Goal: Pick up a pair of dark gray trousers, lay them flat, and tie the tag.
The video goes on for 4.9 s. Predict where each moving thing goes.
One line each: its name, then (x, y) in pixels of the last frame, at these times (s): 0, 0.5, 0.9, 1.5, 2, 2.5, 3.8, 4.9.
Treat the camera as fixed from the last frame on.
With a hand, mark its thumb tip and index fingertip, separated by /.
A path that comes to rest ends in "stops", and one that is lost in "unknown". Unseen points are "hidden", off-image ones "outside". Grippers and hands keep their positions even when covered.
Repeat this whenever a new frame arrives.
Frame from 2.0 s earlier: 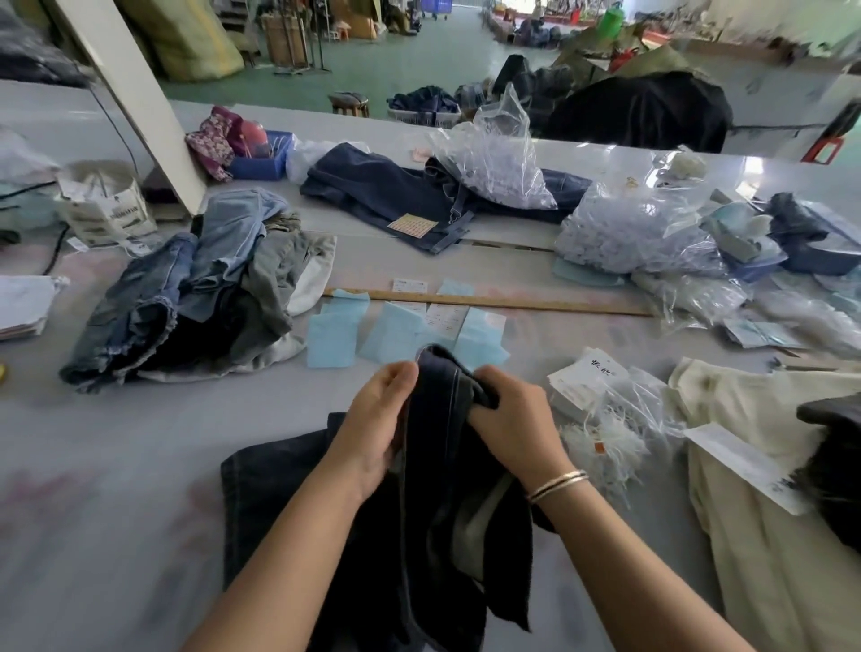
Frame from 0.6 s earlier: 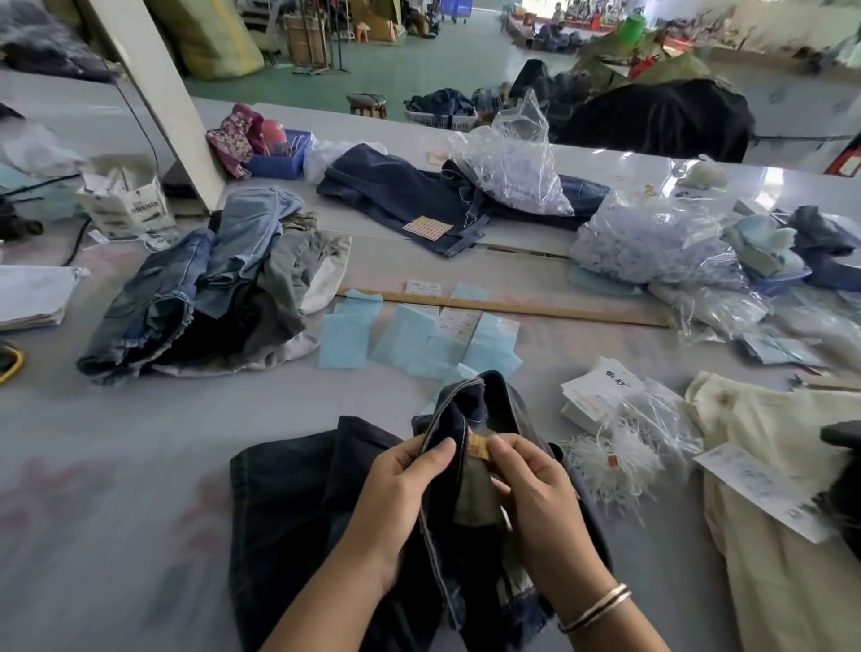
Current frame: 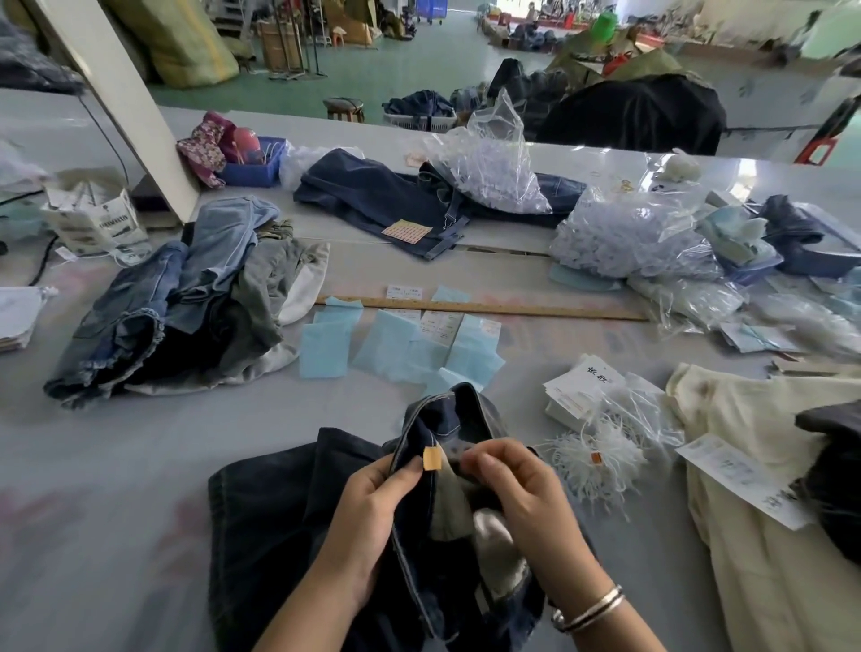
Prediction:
dark denim trousers: (397, 531) (401, 521) (388, 514) (377, 504) (377, 499) stops
white paper hang tag: (583, 384) (583, 384) (590, 378) (585, 376) (583, 375) (474, 371) (482, 379) (482, 381)
left hand: (425, 457)/(449, 466) (413, 461)/(397, 451) (507, 453)/(501, 430) (473, 476)/(472, 471) (474, 473)/(474, 469) (463, 351)/(487, 364) (477, 373)/(471, 363) (471, 374)/(475, 363)
right hand: (480, 456)/(466, 462) (552, 440)/(545, 429) (560, 403)/(564, 397) (570, 397)/(569, 401) (571, 394)/(579, 403) (479, 411)/(468, 390) (480, 347)/(476, 339) (480, 346)/(488, 349)

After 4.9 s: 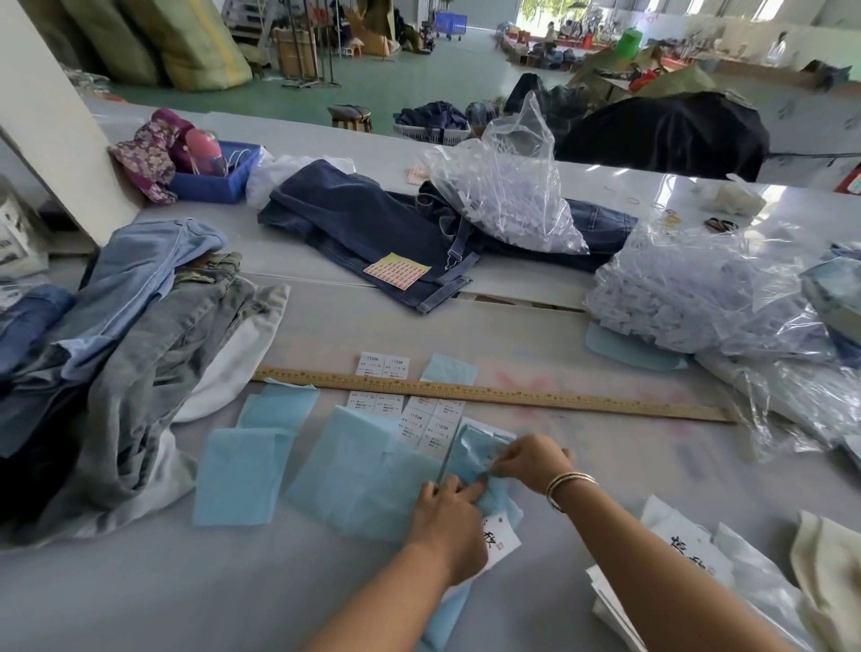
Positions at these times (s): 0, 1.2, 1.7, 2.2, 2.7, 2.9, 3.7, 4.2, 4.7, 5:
white paper hang tag: (490, 546) outside outside outside outside outside outside outside outside outside
small white sticker label: (500, 454) outside outside outside hidden hidden hidden outside outside outside
left hand: (474, 523)/(480, 493) (384, 616)/(460, 625) outside outside outside/(680, 646) outside outside outside outside outside
right hand: (489, 464)/(501, 472) outside outside outside outside outside outside outside outside outside

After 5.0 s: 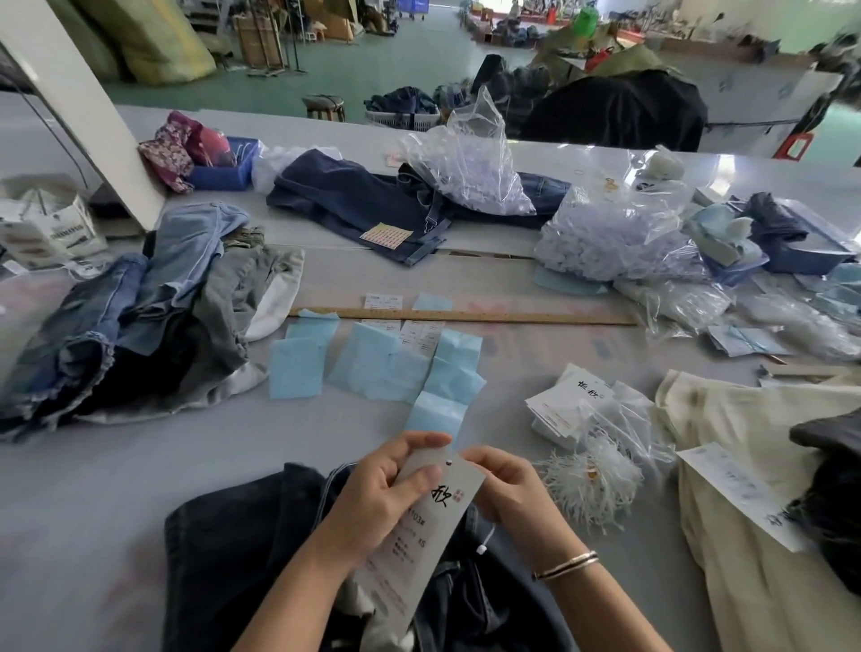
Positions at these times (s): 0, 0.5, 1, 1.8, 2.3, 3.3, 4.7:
dark denim trousers: (363, 571) (363, 571) (363, 571) (363, 571) (371, 570) (361, 579) (350, 605)
white paper hang tag: (417, 531) (421, 537) (430, 529) (450, 526) (655, 495) (540, 559) (461, 602)
white tag string: (486, 535) (452, 472) (458, 473) (476, 469) (553, 488) (427, 524) (423, 520)
left hand: (441, 466)/(450, 437) (447, 474)/(457, 457) (423, 456)/(421, 454) (470, 464)/(474, 465) (440, 583)/(431, 559) (408, 524)/(419, 518) (399, 473)/(411, 488)
right hand: (456, 461)/(448, 474) (441, 478)/(448, 488) (473, 464)/(459, 439) (480, 477)/(482, 488) (505, 482)/(498, 483) (432, 529)/(445, 542) (458, 499)/(439, 477)

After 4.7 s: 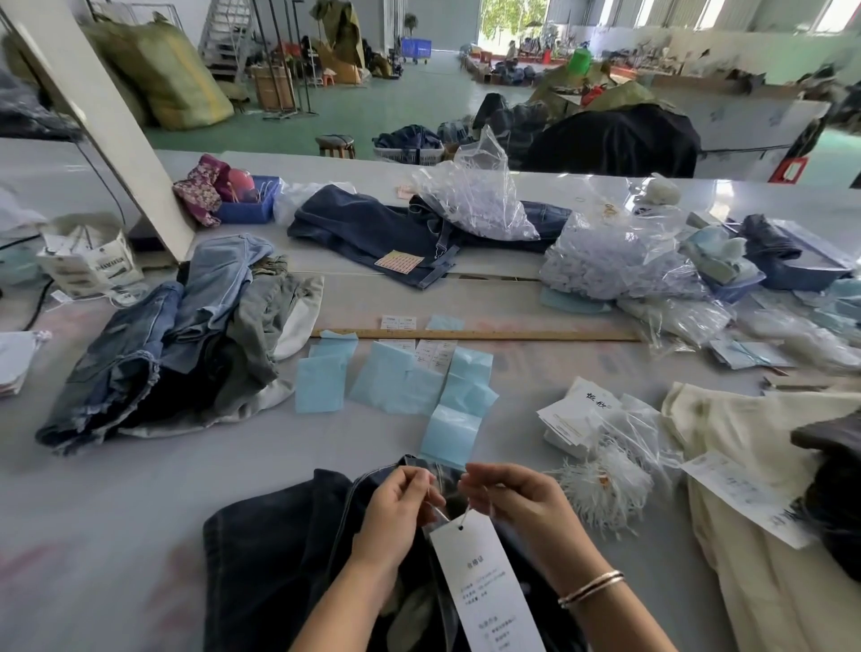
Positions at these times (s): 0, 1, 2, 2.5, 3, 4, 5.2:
dark denim trousers: (390, 565) (390, 565) (390, 565) (390, 565) (390, 565) (390, 565) (508, 445)
white paper hang tag: (484, 587) (488, 591) (489, 593) (489, 593) (490, 594) (481, 591) (511, 390)
white tag string: (447, 514) (481, 497) (481, 497) (481, 497) (477, 506) (478, 498) (591, 286)
left hand: (423, 472)/(435, 486) (473, 482)/(478, 486) (481, 489)/(489, 487) (481, 490)/(489, 489) (485, 492)/(489, 496) (464, 492)/(459, 471) (446, 469)/(412, 392)
right hand: (478, 494)/(461, 471) (489, 472)/(485, 450) (484, 475)/(481, 483) (486, 479)/(482, 485) (482, 483)/(478, 486) (514, 467)/(511, 461) (658, 186)/(697, 168)

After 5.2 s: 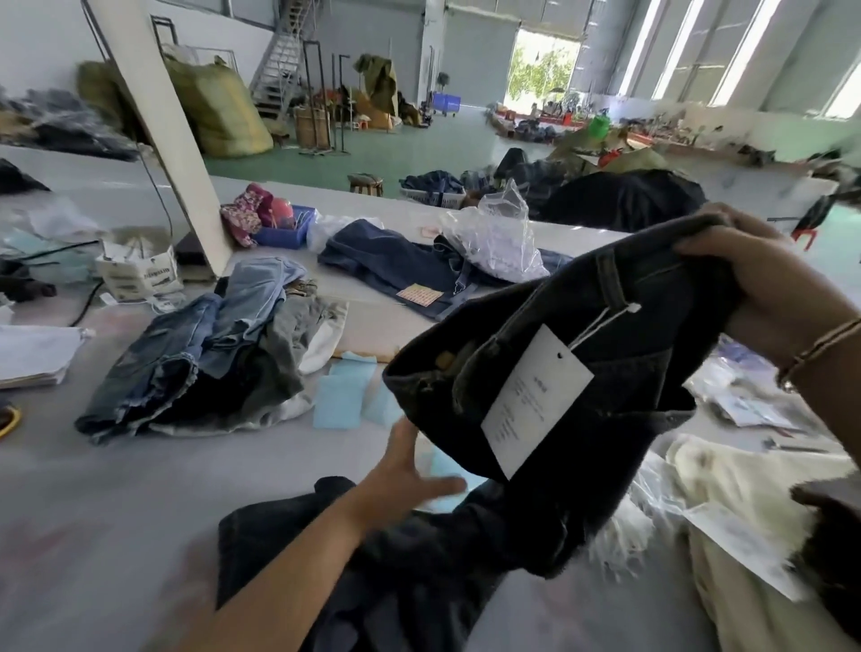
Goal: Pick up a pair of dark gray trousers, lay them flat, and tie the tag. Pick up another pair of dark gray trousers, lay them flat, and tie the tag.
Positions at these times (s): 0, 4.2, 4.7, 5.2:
dark denim trousers: (538, 430) hidden (793, 517) (793, 517)
gray trousers with leopard trim: (285, 343) hidden (445, 606) (449, 609)

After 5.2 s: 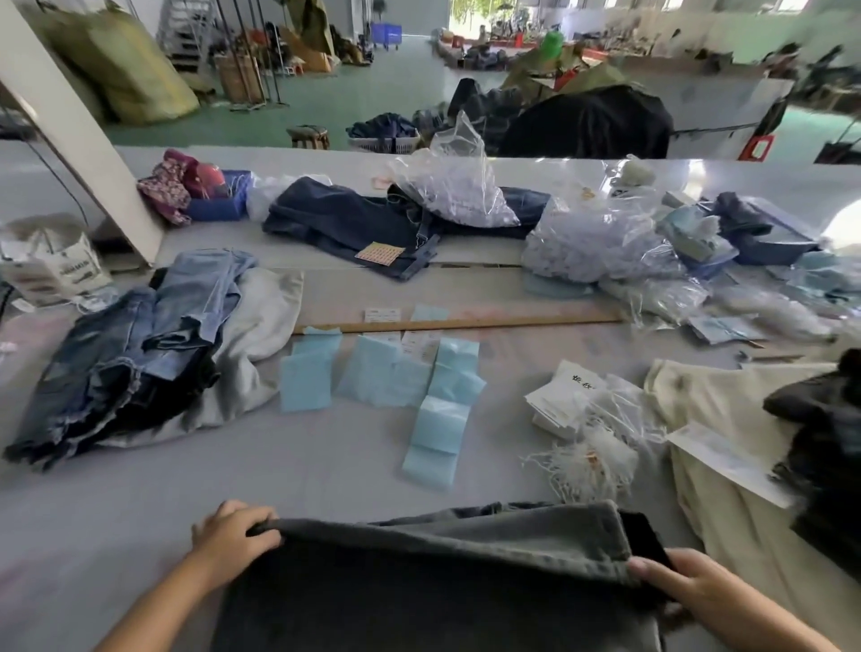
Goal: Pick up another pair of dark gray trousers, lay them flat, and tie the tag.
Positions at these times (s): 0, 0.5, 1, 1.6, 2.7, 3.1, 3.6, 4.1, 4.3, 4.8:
gray trousers with leopard trim: (444, 578) (423, 584) (418, 531) (416, 577) (364, 597) (365, 605) (367, 607) (367, 612) stops
left hand: (279, 532)/(278, 526) (274, 592)/(262, 579) (223, 578)/(238, 591) (435, 617)/(458, 576) (444, 533)/(470, 530) (475, 522)/(467, 496) (479, 567)/(474, 508) (473, 549)/(468, 501) (449, 561)/(460, 513) (463, 577)/(483, 545)
right hand: (612, 568)/(642, 609) (562, 586)/(582, 542) (590, 550)/(588, 543) (584, 589)/(582, 580) (523, 503)/(519, 553) (514, 519)/(495, 543) (488, 552)/(486, 539) (494, 555)/(483, 559) (481, 574)/(463, 561) (491, 512)/(461, 534)

